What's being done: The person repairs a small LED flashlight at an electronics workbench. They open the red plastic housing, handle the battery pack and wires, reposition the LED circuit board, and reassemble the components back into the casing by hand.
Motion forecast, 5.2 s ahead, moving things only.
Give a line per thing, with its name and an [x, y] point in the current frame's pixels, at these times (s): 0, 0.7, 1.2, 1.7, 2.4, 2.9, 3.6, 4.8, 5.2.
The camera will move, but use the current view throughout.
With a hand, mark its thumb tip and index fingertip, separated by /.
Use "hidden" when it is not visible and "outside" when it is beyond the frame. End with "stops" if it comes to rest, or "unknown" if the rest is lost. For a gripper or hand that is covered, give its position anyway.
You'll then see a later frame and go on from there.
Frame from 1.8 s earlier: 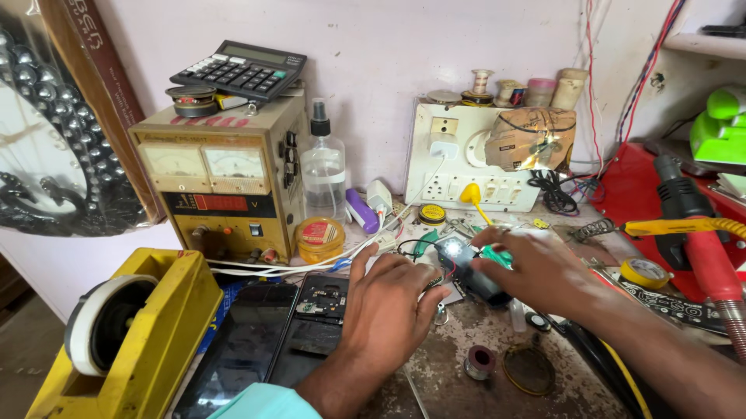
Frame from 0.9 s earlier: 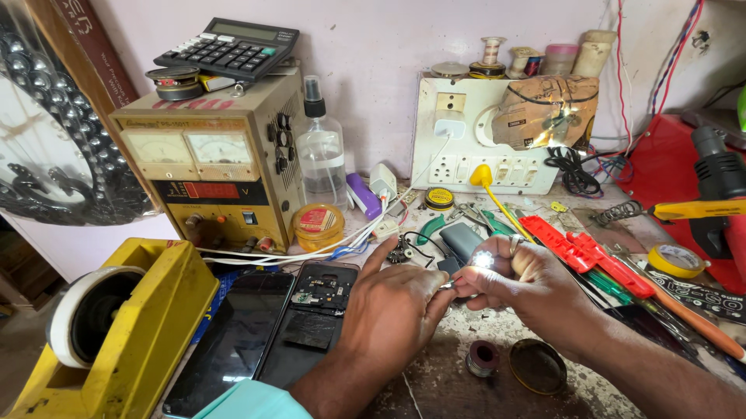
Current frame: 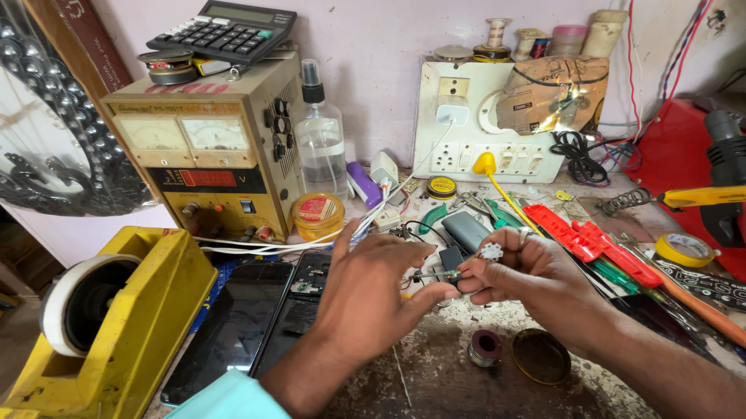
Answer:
LED circuit board with wired orange battery: [448, 275] [470, 260] [489, 262] [499, 273] [500, 249] [495, 228] [497, 203] [563, 202] [564, 197]
black charger adapter with cable: [452, 258] [510, 269] [534, 291] [558, 312] [563, 300] [564, 292] [541, 251] [541, 266] [541, 266]
left hand: [447, 298]/[426, 251] [471, 265]/[467, 252] [484, 256]/[498, 256] [491, 268]/[504, 262] [496, 248]/[507, 246] [487, 228]/[500, 220] [497, 212]/[492, 204] [562, 210]/[561, 176] [568, 203]/[567, 175]
right hand: [482, 263]/[474, 258] [512, 257]/[496, 232] [510, 272]/[494, 254] [514, 272]/[507, 269] [520, 255]/[524, 260] [527, 245]/[515, 225] [524, 256]/[537, 245] [592, 215]/[579, 197] [593, 214]/[582, 188]

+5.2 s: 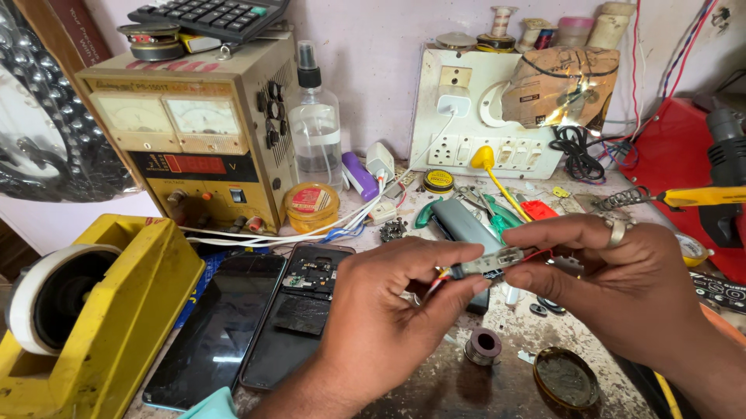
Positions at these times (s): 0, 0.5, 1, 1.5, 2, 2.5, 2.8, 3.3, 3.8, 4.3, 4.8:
LED circuit board with wired orange battery: [485, 264] [479, 276] [497, 296] [511, 310] [491, 318] [500, 331] [510, 330] [507, 321] [498, 339] [503, 341] [463, 330]
left hand: [478, 286]/[478, 249] [469, 295]/[469, 261] [484, 318]/[480, 288] [497, 337]/[496, 311] [277, 258]/[247, 298] [269, 226]/[201, 150] [331, 198]/[318, 173] [516, 348]/[510, 322] [510, 369]/[504, 332] [508, 365]/[508, 331] [488, 288]/[465, 281]
right hand: [526, 279]/[515, 244] [538, 261]/[534, 239] [531, 311]/[518, 270] [535, 322]/[518, 290] [550, 294]/[535, 269] [556, 313]/[542, 286] [557, 313]/[536, 285] [537, 324]/[539, 308] [561, 321]/[555, 311] [560, 310]/[563, 298] [575, 265]/[561, 253]

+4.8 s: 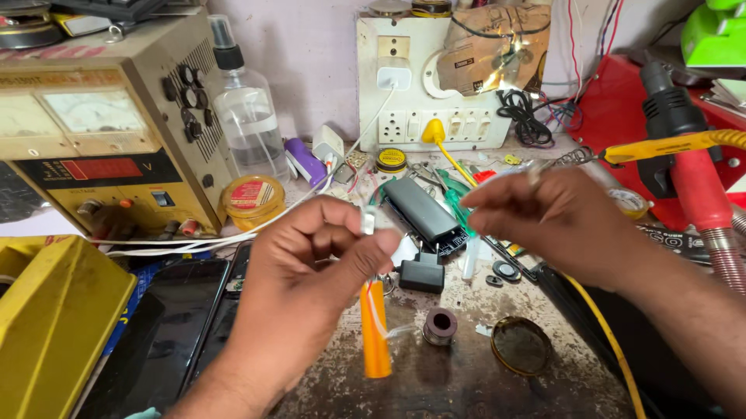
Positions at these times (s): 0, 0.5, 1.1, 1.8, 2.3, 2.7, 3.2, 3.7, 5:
LED circuit board with wired orange battery: [371, 279] [404, 295] [411, 285] [502, 193] [601, 182] [594, 216] [654, 181] [608, 212] [524, 278]
red plastic flashlight housing half: [485, 178] [485, 178] [485, 178] [485, 178] [485, 178] [485, 178] [485, 178] [542, 245] [470, 275]
left hand: [389, 242]/[372, 238] [420, 258]/[391, 270] [410, 245]/[405, 256] [370, 217]/[379, 201] [365, 245]/[370, 231] [377, 268]/[380, 248] [490, 245]/[490, 230] [531, 243]/[543, 201] [496, 312]/[419, 207]
right hand: [474, 218]/[467, 210] [420, 341]/[414, 303] [446, 303]/[424, 299] [535, 226]/[508, 192] [611, 145]/[581, 158] [607, 188]/[582, 199] [669, 161]/[643, 167] [618, 213]/[607, 202] [547, 282]/[531, 258]

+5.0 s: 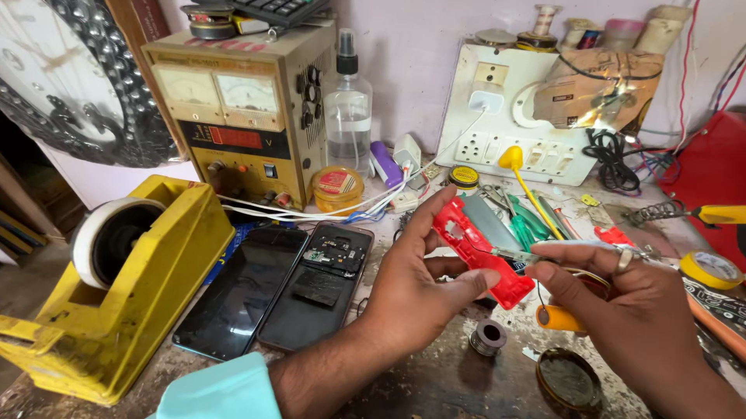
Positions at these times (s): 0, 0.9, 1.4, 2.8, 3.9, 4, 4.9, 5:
LED circuit board with wired orange battery: [530, 270] [546, 286] [543, 303] [525, 304] [543, 316] [540, 311] [522, 301] [519, 304]
red plastic flashlight housing half: [480, 251] [475, 277] [499, 294] [512, 286] [509, 283] [505, 276] [494, 265] [495, 266]
left hand: [492, 276]/[449, 189] [458, 271]/[462, 217] [475, 287]/[482, 250] [499, 312]/[518, 245] [505, 289]/[496, 243] [500, 280]/[491, 236] [490, 275]/[483, 227] [491, 276]/[484, 230]
right hand: [548, 275]/[540, 256] [563, 284]/[555, 284] [550, 291]/[542, 289] [539, 332]/[550, 313] [547, 361]/[564, 298] [551, 364]/[568, 299] [567, 330]/[563, 320] [573, 317]/[570, 310]

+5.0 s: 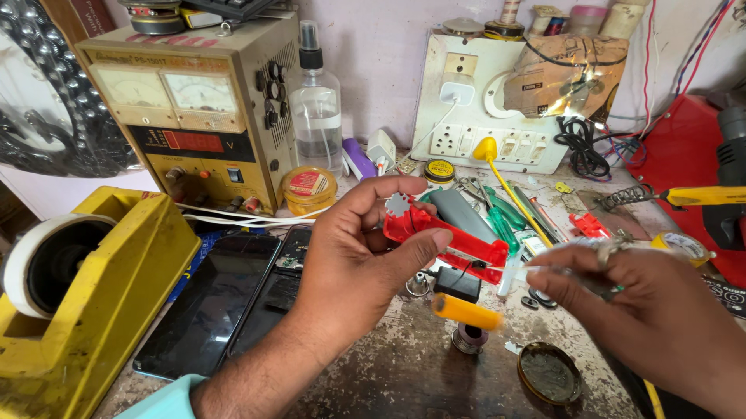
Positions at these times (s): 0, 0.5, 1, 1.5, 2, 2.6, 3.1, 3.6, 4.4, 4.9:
LED circuit board with wired orange battery: [471, 275] [470, 283] [482, 278] [482, 279] [481, 281] [462, 285] [479, 310] [466, 296] [474, 295] [488, 293]
red plastic flashlight housing half: [448, 236] [459, 248] [485, 253] [487, 256] [489, 260] [464, 243] [486, 310] [473, 291] [484, 299] [485, 280]
left hand: [437, 244]/[426, 189] [453, 259]/[443, 200] [453, 276]/[461, 213] [457, 277]/[462, 209] [464, 283]/[456, 199] [466, 268]/[469, 229] [498, 318]/[479, 233] [470, 298]/[484, 249] [486, 304]/[491, 262] [487, 310]/[473, 224]
right hand: [541, 290]/[539, 284] [512, 295]/[512, 253] [529, 294]/[522, 253] [528, 302]/[524, 265] [521, 306]/[522, 259] [501, 299]/[491, 263] [521, 279]/[523, 256] [528, 285]/[521, 253] [521, 284]/[525, 263] [524, 283]/[540, 276]

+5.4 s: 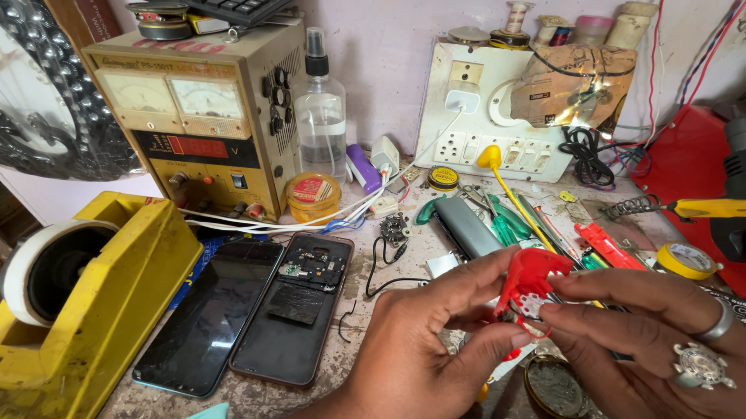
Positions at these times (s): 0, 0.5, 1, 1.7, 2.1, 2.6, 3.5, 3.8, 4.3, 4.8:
LED circuit board with wired orange battery: [525, 314] [526, 314] [498, 313] [511, 307] [520, 313] [520, 315] [522, 313] [525, 315] stops
red plastic flashlight housing half: [527, 289] [529, 289] [509, 311] [518, 289] [528, 288] [530, 287] [529, 288] [533, 287] [533, 291] [535, 297]
left hand: [516, 338]/[513, 252] [523, 343]/[520, 256] [511, 320]/[493, 264] [515, 330]/[490, 247] [514, 332]/[510, 263] [511, 332]/[512, 263] [513, 336]/[519, 266] [518, 337]/[525, 265] [503, 331]/[524, 263] [505, 324]/[521, 268]
right hand: [546, 316]/[557, 304] [552, 318]/[555, 296] [552, 322]/[541, 275] [539, 320]/[544, 294] [533, 325]/[561, 299] [548, 327]/[547, 303] [538, 333]/[546, 307] [535, 334]/[545, 309] [541, 333]/[551, 306] [547, 333]/[616, 255]

